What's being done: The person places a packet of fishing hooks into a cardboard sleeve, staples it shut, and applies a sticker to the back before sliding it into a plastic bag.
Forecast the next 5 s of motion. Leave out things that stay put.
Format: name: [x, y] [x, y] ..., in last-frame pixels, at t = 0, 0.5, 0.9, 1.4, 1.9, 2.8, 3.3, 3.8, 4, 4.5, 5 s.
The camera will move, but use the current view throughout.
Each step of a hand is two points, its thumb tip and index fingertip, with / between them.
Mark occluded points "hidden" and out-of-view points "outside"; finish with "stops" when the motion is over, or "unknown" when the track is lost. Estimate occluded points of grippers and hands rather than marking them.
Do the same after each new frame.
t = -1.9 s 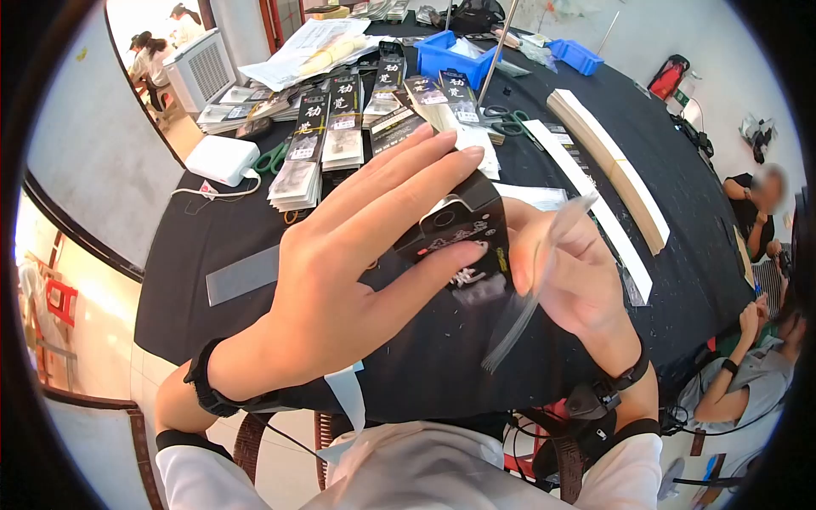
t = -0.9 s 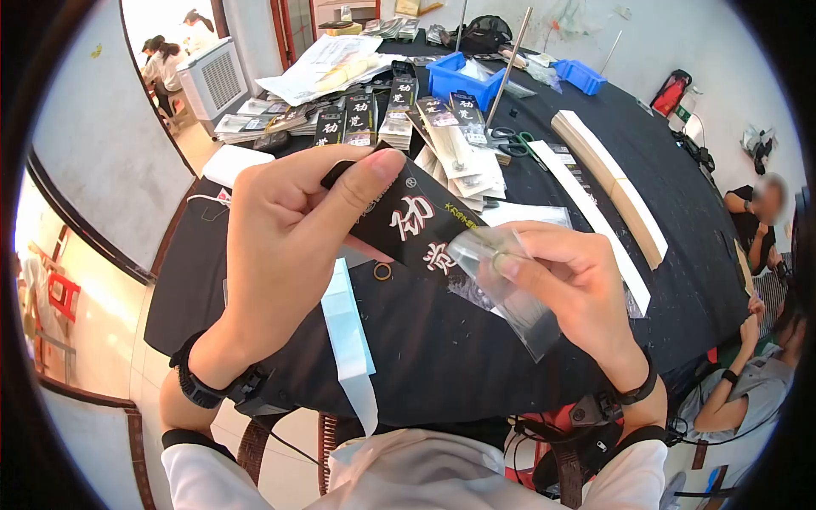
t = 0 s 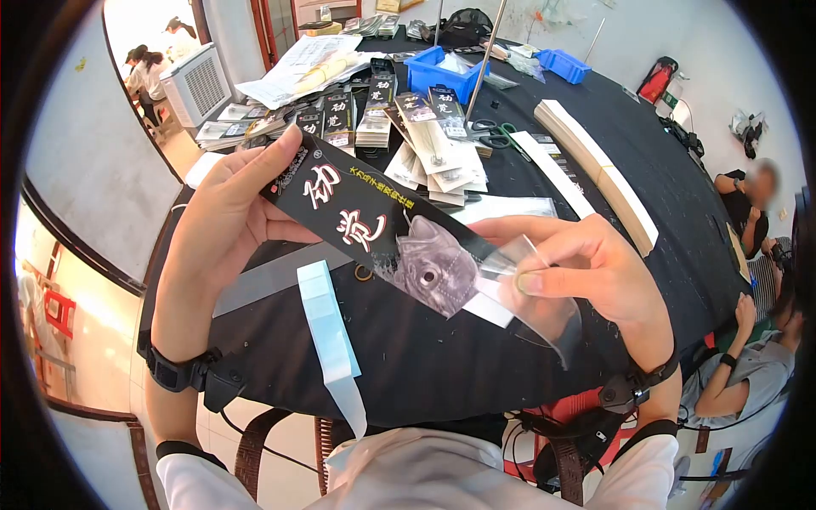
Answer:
black printed cardboard sleeve: [370, 236] [368, 241] [451, 332] [461, 346] [458, 357] [454, 370] [456, 372] stops
clear packet of fishing hooks: [538, 300] [531, 306] [525, 325] [512, 336] [512, 355] [485, 333] [487, 332] [488, 332] [488, 330] [486, 334] [490, 325]
left hand: [287, 124]/[323, 165] [271, 130]/[314, 157] [376, 201]/[402, 244] [407, 278]/[423, 254] [396, 303]/[407, 273] [395, 345]/[424, 290] [401, 342]/[423, 286] [403, 334]/[414, 298] [398, 334]/[419, 297] [402, 339]/[424, 297] [406, 328]/[418, 300]
right hand: [527, 290]/[508, 288] [518, 303]/[495, 297] [457, 292]/[434, 290] [446, 293]/[416, 287] [449, 306]/[418, 296] [461, 333]/[437, 326] [467, 335]/[438, 327] [461, 335]/[453, 335] stops

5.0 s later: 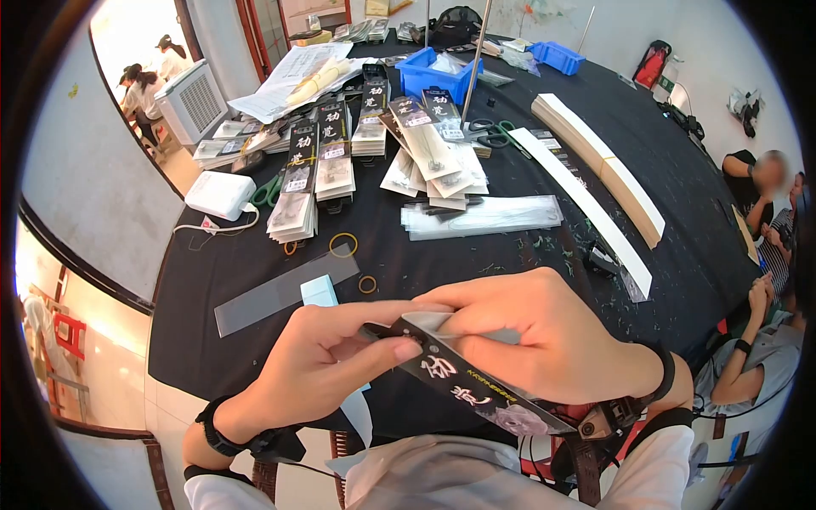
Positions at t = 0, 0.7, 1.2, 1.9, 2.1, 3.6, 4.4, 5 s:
black printed cardboard sleeve: [467, 386] [482, 377] [463, 345] [390, 240] [387, 238] [382, 246] [449, 338] [452, 332]
clear packet of fishing hooks: [495, 338] [511, 353] [528, 341] [483, 313] [474, 317] [470, 332] [487, 326] [501, 321]
left hand: [409, 346]/[420, 315] [423, 330]/[439, 289] [447, 359]/[424, 223] [361, 235]/[405, 253] [358, 234]/[404, 242] [380, 264]/[394, 242] [343, 277]/[390, 209] [388, 256]/[390, 198]
right hand: [465, 344]/[463, 350] [470, 325]/[456, 331] [455, 293]/[424, 291] [449, 264]/[429, 269] [447, 267]/[424, 270] [428, 278]/[406, 278] [412, 258]/[385, 267] [415, 254]/[385, 273]

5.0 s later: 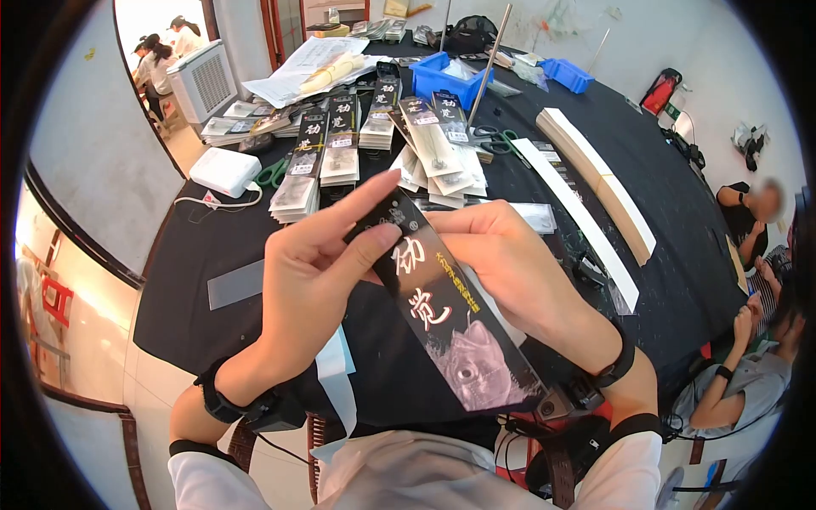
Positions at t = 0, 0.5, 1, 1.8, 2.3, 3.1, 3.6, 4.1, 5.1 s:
black printed cardboard sleeve: [444, 312] [422, 292] [409, 285] [372, 244] [380, 239] [375, 213] [341, 197] [346, 199] [490, 357]
clear packet of fishing hooks: [491, 306] [480, 312] [472, 301] [441, 328] [428, 335] [410, 321] [389, 307] [389, 315] hidden
left hand: [391, 234]/[398, 182] [381, 199]/[384, 196] [361, 176]/[362, 171] [320, 137]/[324, 132] [348, 129]/[353, 125] [366, 109]/[410, 144] [328, 83]/[370, 98] [319, 84]/[376, 106] [463, 340]/[492, 285]
right hand: [416, 235]/[386, 251] [404, 223]/[392, 246] [393, 220]/[377, 226] [426, 199]/[396, 201] [389, 218]/[353, 224] [368, 215]/[363, 215] [381, 295]/[379, 233] [385, 300]/[369, 261] [519, 340]/[550, 253]

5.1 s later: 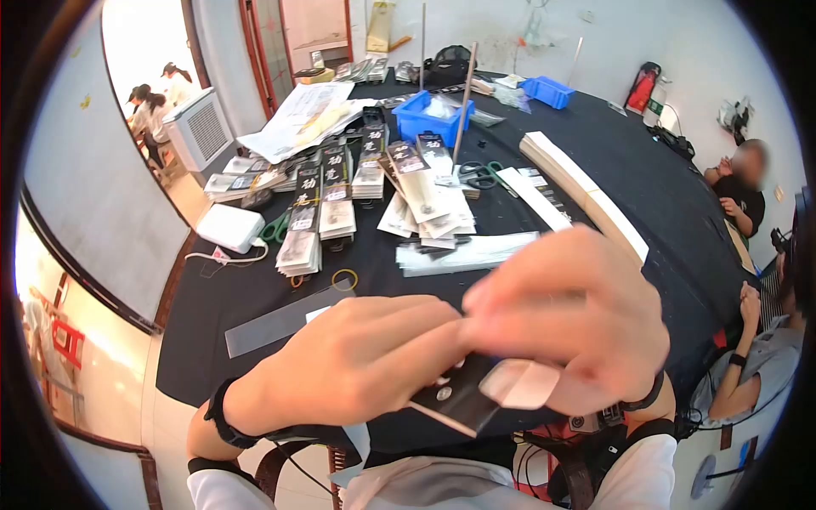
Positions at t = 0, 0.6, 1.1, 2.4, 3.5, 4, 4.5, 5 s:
black printed cardboard sleeve: [459, 389] [467, 364] [446, 356] [456, 307] [442, 351] [439, 352] [450, 313] [364, 204]
clear packet of fishing hooks: hidden [304, 304] hidden hidden hidden hidden [328, 257] hidden
small black stapler: [582, 290] [582, 290] [582, 290] [569, 282] [517, 344] [511, 344] [509, 330] [451, 272]
left hand: [443, 376]/[460, 331] [421, 352]/[442, 317] [417, 364]/[428, 345] [470, 308]/[469, 313] [466, 347]/[456, 359] [462, 348]/[459, 359] [447, 334]/[443, 284] [477, 282]/[472, 238]
right hand: [481, 375]/[487, 312] [510, 370]/[504, 355] [487, 356]/[476, 341] [571, 298]/[554, 275] [509, 363]/[496, 345] [501, 361]/[495, 347] [490, 351]/[488, 335] [443, 277]/[418, 278]

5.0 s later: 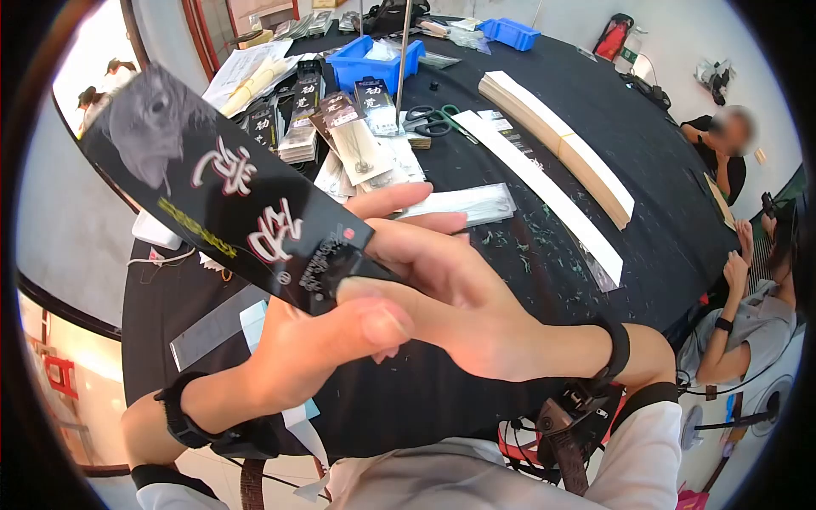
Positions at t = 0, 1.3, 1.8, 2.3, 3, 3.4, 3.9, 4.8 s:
black printed cardboard sleeve: [223, 191] [230, 188] [396, 218] [417, 213] [367, 274] [367, 297] [364, 300] [311, 287]
clear packet of fishing hooks: hidden [153, 103] [384, 39] [525, 154] [465, 310] [450, 347] [426, 346] hidden
small black stapler: [370, 274] [524, 222] hidden hidden [546, 229] stops
light blue label backing strip: [298, 411] [298, 411] [298, 411] [298, 411] [298, 411] [298, 411] [298, 411] [231, 340]
left hand: [399, 308]/[409, 209] [280, 205]/[353, 212] [416, 334]/[439, 339] [305, 288]/[308, 290] [270, 244]/[269, 249] [285, 246]/[284, 247] [273, 254]/[276, 225] [246, 373]/[242, 332]
right hand: [346, 296]/[324, 286] [511, 235]/[523, 198] [456, 261]/[423, 207] [549, 177]/[511, 178] [480, 322]/[467, 320] [459, 367]/[448, 369] [410, 345]/[426, 329] [238, 330]/[234, 327]

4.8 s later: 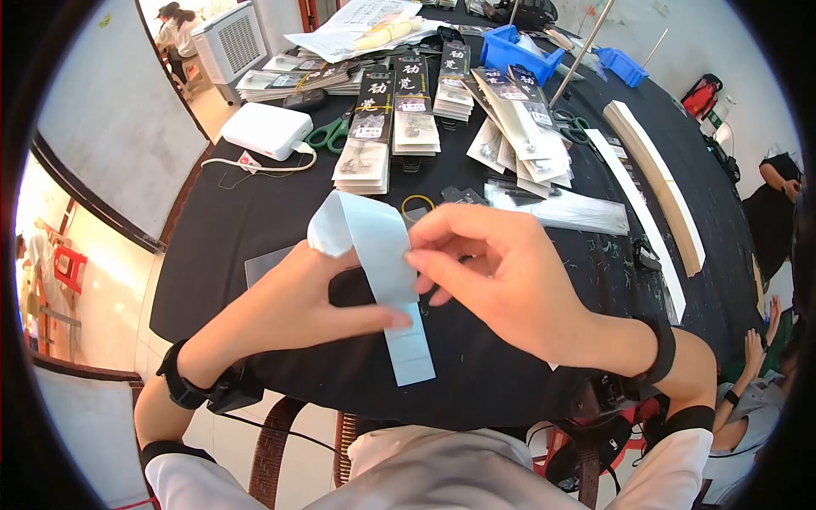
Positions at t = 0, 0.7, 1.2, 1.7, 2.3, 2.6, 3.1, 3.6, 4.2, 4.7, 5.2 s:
light blue label backing strip: [389, 274] [386, 277] [388, 279] [387, 279] [384, 272] [386, 281] [402, 297] [394, 268] stops
small white printed sticker: hidden [386, 280] [385, 284] [386, 284] [382, 305] [446, 328] [556, 250] [540, 281] [533, 286] stops
left hand: [394, 317]/[400, 268] [379, 233]/[386, 240] [381, 236]/[385, 246] [379, 236]/[386, 247] [368, 221]/[375, 224] [394, 278]/[394, 263] [472, 418]/[468, 354] [476, 330]/[514, 287] [477, 336]/[511, 281] [484, 337]/[511, 278] [479, 343]/[518, 295]
right hand: [420, 262]/[409, 258] [416, 288]/[407, 273] [418, 285]/[418, 277] [418, 289]/[420, 284] [416, 318]/[413, 304] [487, 325]/[489, 310] [570, 242]/[566, 233] [551, 265]/[550, 268] [539, 267]/[539, 272] stops

